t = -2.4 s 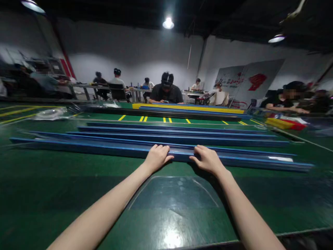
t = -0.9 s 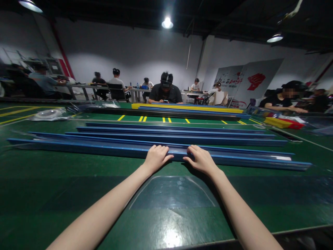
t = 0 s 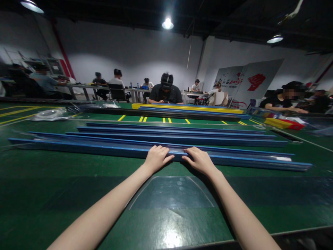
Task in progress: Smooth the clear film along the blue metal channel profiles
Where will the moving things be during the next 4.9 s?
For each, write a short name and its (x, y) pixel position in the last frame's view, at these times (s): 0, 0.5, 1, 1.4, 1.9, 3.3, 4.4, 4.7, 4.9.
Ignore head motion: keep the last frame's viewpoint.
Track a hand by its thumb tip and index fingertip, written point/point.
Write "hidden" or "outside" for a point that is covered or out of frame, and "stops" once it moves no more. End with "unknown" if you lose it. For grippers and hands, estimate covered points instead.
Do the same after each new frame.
blue metal channel with clear film: (169, 153) (169, 153) (169, 153) (170, 154) (180, 154) (184, 155) (189, 155) stops
right hand: (183, 157)/(184, 154) (183, 158)/(183, 154) (182, 157)/(183, 156) (186, 157)/(186, 156) (196, 158)/(196, 157) (188, 156)/(194, 158) stops

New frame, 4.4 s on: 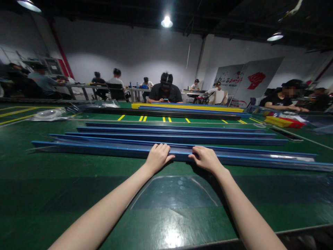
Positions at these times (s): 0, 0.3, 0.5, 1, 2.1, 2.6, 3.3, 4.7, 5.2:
blue metal channel with clear film: (190, 154) (190, 154) (190, 154) (190, 154) (190, 154) (190, 154) (200, 155) (209, 156) (209, 155)

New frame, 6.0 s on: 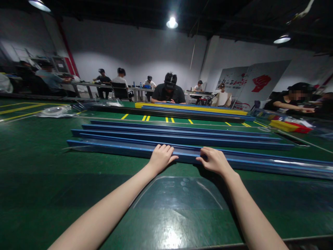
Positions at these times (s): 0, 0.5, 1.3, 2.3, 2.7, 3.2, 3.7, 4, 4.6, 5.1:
blue metal channel with clear film: (223, 158) (222, 159) (222, 159) (223, 159) (223, 159) (223, 159) (223, 159) (223, 158) (223, 158) (230, 160)
right hand: (198, 157)/(202, 159) (198, 157)/(202, 159) (198, 157)/(202, 158) (192, 159)/(191, 155) (191, 159)/(191, 157) (191, 158)/(194, 157) (192, 158)/(195, 158) (192, 157)/(195, 158) (188, 158)/(189, 158) (194, 158)/(195, 158)

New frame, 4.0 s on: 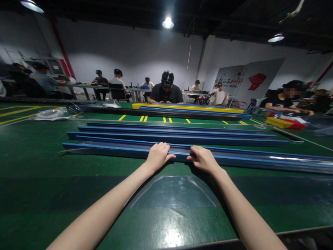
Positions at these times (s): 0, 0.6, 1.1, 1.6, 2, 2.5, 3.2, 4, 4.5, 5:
blue metal channel with clear film: (219, 156) (219, 156) (226, 157) (231, 158) (232, 158) (237, 159) stops

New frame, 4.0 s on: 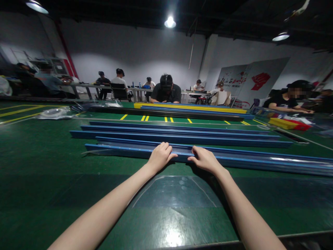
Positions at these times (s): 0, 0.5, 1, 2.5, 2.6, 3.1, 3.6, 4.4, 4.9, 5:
blue metal channel with clear film: (240, 159) (241, 160) (240, 159) (240, 160) (240, 160) (241, 160) (252, 161) stops
right hand: (189, 158)/(193, 156) (189, 158)/(191, 155) (190, 157)/(190, 156) (184, 158)/(186, 157) (184, 158)/(184, 155) (185, 156)/(186, 158) (198, 157)/(201, 161) (185, 157)/(188, 158) stops

